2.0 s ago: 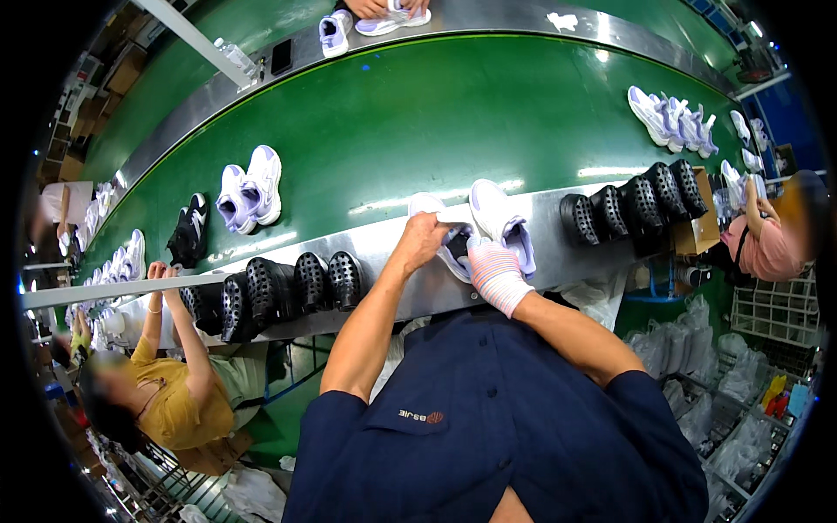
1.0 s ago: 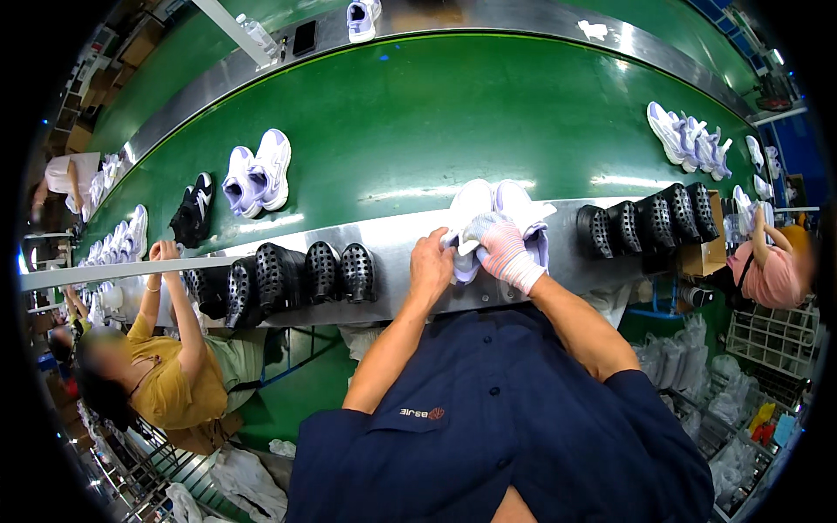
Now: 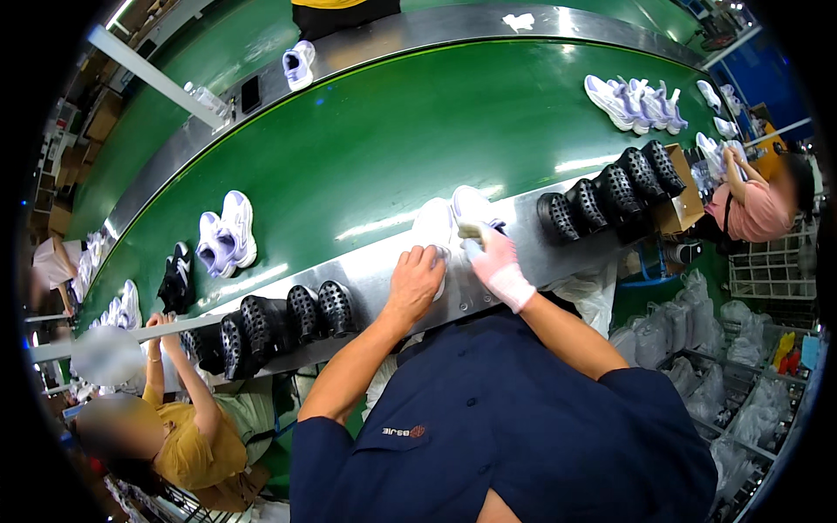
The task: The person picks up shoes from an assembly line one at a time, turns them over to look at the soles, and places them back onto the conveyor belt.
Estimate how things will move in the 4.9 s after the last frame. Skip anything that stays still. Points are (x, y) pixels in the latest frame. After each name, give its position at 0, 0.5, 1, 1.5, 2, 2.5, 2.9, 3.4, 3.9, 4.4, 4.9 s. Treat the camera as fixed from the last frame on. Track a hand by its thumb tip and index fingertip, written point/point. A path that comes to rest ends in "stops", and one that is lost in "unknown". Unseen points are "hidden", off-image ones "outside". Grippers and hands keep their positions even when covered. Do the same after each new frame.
white and lavender sneaker: (430, 235) (436, 234) (443, 228) (443, 228) (416, 237) (372, 160) (312, 58) stops
white and lavender sneaker: (475, 216) (480, 235) (478, 232) (456, 221) (445, 240) (419, 162) (423, 144) (423, 144) (423, 144) (423, 144) hidden
white and lavender sneaker: (608, 102) (608, 102) (608, 102) (608, 102) (608, 102) (608, 102) (608, 102) (583, 95) (456, 172) (436, 244) (436, 244)
white and lavender sneaker: (632, 106) (632, 106) (632, 106) (632, 106) (632, 106) (632, 106) (632, 106) (603, 101) (505, 158) (500, 221) (500, 221)
left hand: (436, 277)/(443, 262) (458, 290)/(471, 266) (472, 280)/(473, 259) (479, 261)/(475, 257) (458, 307)/(458, 275) (422, 208)/(421, 182) (403, 240)/(400, 230) (417, 308)/(413, 303) (465, 218)/(429, 191) (403, 270)/(399, 260) (473, 267)/(472, 254)
right hand: (468, 241)/(464, 228) (491, 257)/(507, 231) (485, 252)/(494, 239) (471, 268)/(479, 262) (466, 269)/(471, 267) (525, 192)/(526, 183) (620, 116)/(622, 122) (599, 107)/(601, 104) (473, 204)/(481, 207) (592, 243)/(616, 227) (603, 236)/(619, 223)

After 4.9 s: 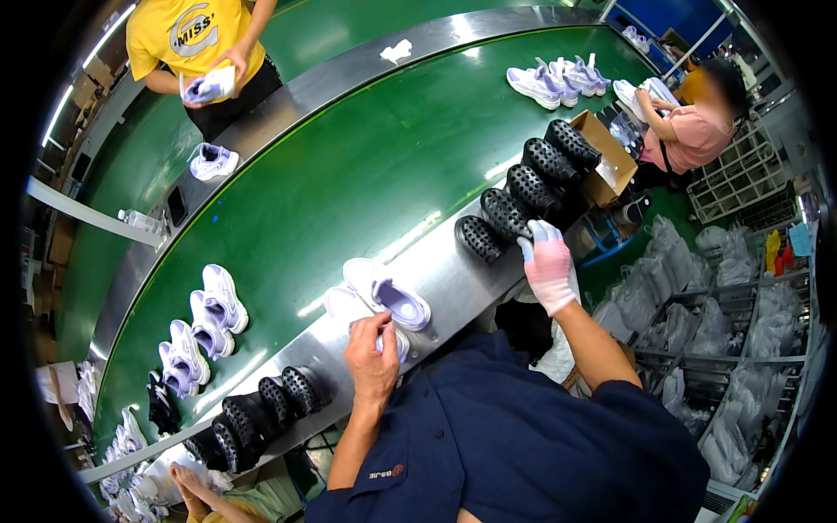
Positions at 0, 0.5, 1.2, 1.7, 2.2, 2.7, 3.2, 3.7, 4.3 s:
white and lavender sneaker: (387, 293) (387, 293) (394, 284) (400, 280) stops
black perforated shoe insert: (506, 214) (421, 326) (410, 289) (414, 283) hidden hidden hidden hidden hidden
black perforated shoe insert: hidden (304, 386) (304, 386) (304, 386) (304, 386) (307, 358) (393, 343) (390, 302) (379, 312)
left hand: (391, 325)/(386, 313) (413, 306)/(399, 291) (400, 297)/(384, 266) (393, 341)/(367, 324) (333, 375)/(319, 374) (326, 392)/(298, 394) (370, 327)/(361, 319) (370, 299)/(363, 298) (362, 310)/(355, 302)
right hand: (521, 241)/(532, 222) (435, 345)/(452, 335) (427, 299)/(436, 284) (424, 289)/(428, 275) (443, 290)/(457, 277) (367, 361)/(365, 346) (395, 370)/(401, 338) (406, 319)/(416, 313) (387, 322)/(384, 309)

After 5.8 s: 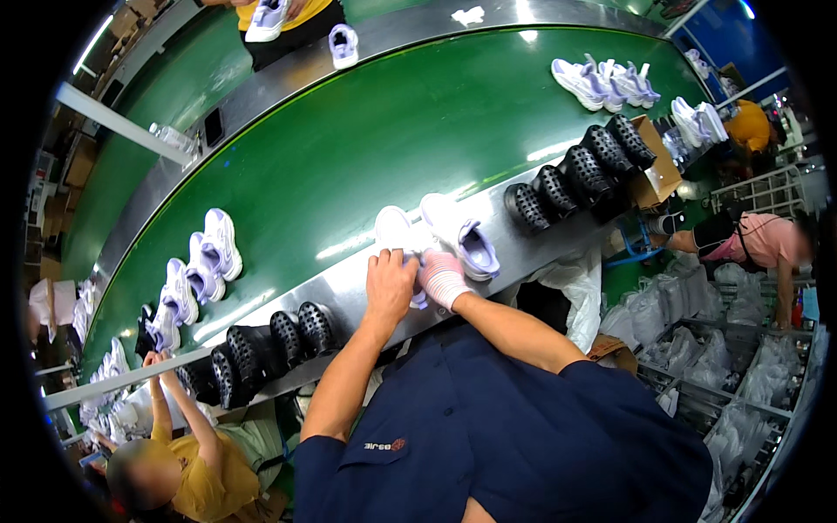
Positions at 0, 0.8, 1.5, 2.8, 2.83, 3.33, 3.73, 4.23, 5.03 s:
white and lavender sneaker: (398, 246) (402, 250) (363, 215) (289, 80) stops
white and lavender sneaker: (460, 237) (462, 233) (408, 194) (384, 139) stops
white and lavender sneaker: (577, 84) (577, 84) (577, 84) (480, 63) (468, 65) (396, 261) stops
white and lavender sneaker: (602, 85) (602, 85) (602, 85) (519, 60) (511, 61) (437, 221) (451, 213) (451, 213) (445, 233)
black perforated shoe insert: hidden hidden hidden (560, 188) (560, 188) (560, 188) (560, 192) (507, 259) (470, 250)
left hand: (409, 271)/(412, 264) (435, 311)/(438, 277) (411, 237)/(400, 225) (454, 197)/(439, 175) (457, 193)/(437, 168) (405, 281)/(376, 261) (404, 277)/(403, 264) (494, 293)/(490, 243) (446, 249)/(448, 238)
right hand: (421, 266)/(427, 263) (487, 244)/(495, 238) (489, 246)/(491, 237) (498, 69)/(503, 75) (491, 75)/(496, 82) (425, 278)/(435, 276) (562, 214)/(581, 199) (537, 279)/(540, 256) (457, 262)/(466, 258)

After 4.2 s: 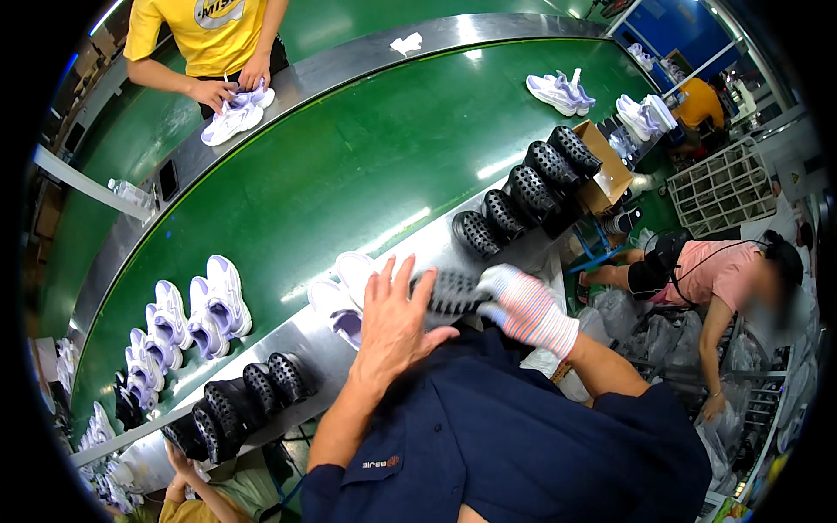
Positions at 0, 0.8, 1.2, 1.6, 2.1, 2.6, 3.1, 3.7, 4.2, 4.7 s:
white and lavender sneaker: (335, 310) (335, 310) (335, 310) (335, 310) (335, 310) (335, 310) (335, 310) (350, 286) (357, 303) (357, 293)
white and lavender sneaker: (358, 272) (387, 275) (395, 279) (399, 277) (405, 271) stops
black perforated shoe insert: (451, 293) (418, 286) (408, 283) (409, 283) hidden hidden hidden hidden hidden hidden
black perforated shoe insert: hidden (288, 373) (288, 373) (288, 373) (288, 373) (326, 336) (393, 330) (384, 311) (378, 297) (375, 298)
left hand: (442, 328)/(431, 281) (395, 287)/(395, 275) (403, 295)/(374, 260) (365, 346)/(340, 335) (303, 377)/(285, 377) (342, 376)/(314, 377) (375, 313)/(366, 306) (379, 292)/(373, 290) (369, 309)/(348, 297) (366, 311)/(347, 296)
right hand: (485, 308)/(484, 286) (407, 299)/(416, 294) (419, 295)/(427, 280) (420, 287)/(423, 272) (441, 304)/(450, 292) (358, 350)/(355, 340) (398, 362)/(403, 326) (393, 304)/(395, 296) (394, 308)/(390, 284) (377, 308)/(392, 295)

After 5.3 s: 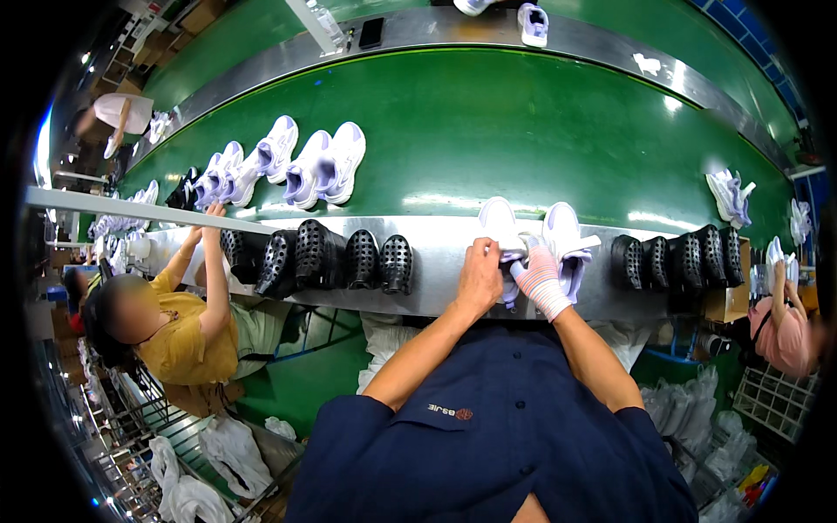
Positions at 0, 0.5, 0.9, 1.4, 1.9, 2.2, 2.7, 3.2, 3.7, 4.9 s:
white and lavender sneaker: (500, 245) (498, 238) (487, 229) (490, 230) (485, 228) (486, 212) (507, 126) (485, 126) stops
white and lavender sneaker: (565, 248) (565, 248) (565, 248) (565, 248) (522, 256) (520, 233) (529, 139) stops
white and lavender sneaker: (722, 196) (722, 196) (722, 196) (722, 196) (722, 196) (722, 196) (722, 196) (700, 188) (683, 156) (501, 243)
white and lavender sneaker: (738, 201) (738, 201) (738, 201) (738, 201) (738, 201) (738, 201) (738, 201) (720, 194) (703, 172) (536, 264)
left hand: (490, 264)/(503, 244) (501, 262)/(509, 250) (496, 274)/(504, 266) (481, 284)/(492, 271) (505, 319)/(516, 291) (507, 286)/(510, 271) (515, 175)/(518, 148) (451, 248)/(450, 242) (501, 251)/(501, 245) (542, 255)/(534, 241)
right hand: (515, 261)/(517, 239) (509, 256)/(513, 249) (501, 268)/(504, 265) (506, 278)/(513, 275) (524, 289)/(532, 284) (546, 299)/(551, 288) (733, 218)/(732, 216) (725, 201)/(727, 206) (701, 162)/(701, 165) (542, 284)/(555, 271)

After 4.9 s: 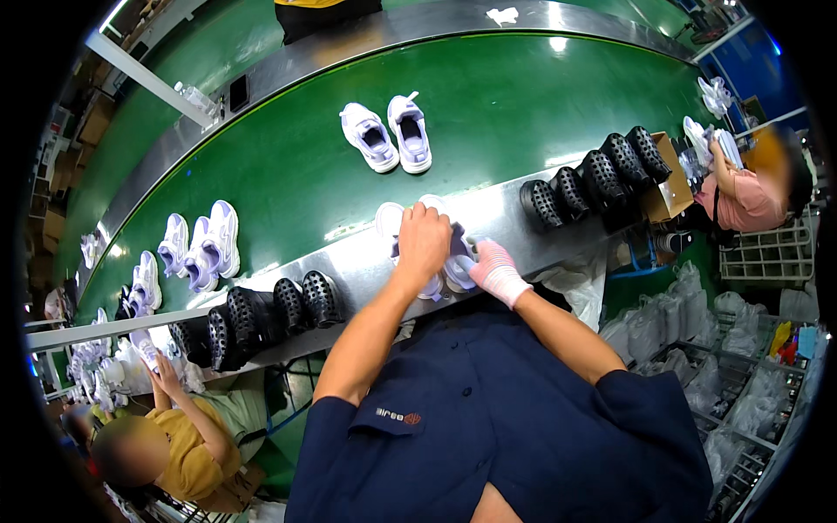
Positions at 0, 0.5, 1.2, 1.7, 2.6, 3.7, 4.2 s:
white and lavender sneaker: (449, 245) (459, 236) (470, 234) (462, 194) stops
black perforated shoe insert: (570, 194) (570, 194) (573, 194) (524, 262) (517, 268) (497, 249) (497, 260)
left hand: (453, 234)/(440, 224) (453, 223)/(437, 224) (458, 231)/(445, 227) (511, 279)/(515, 239) (512, 260)/(500, 244) (461, 187)/(512, 201) (460, 195)/(510, 214)
right hand: (467, 260)/(477, 244) (492, 251)/(494, 240) (569, 216)/(590, 204) (542, 276)/(544, 250) (519, 284)/(532, 279) (532, 261)/(503, 274) (525, 266)/(492, 266)

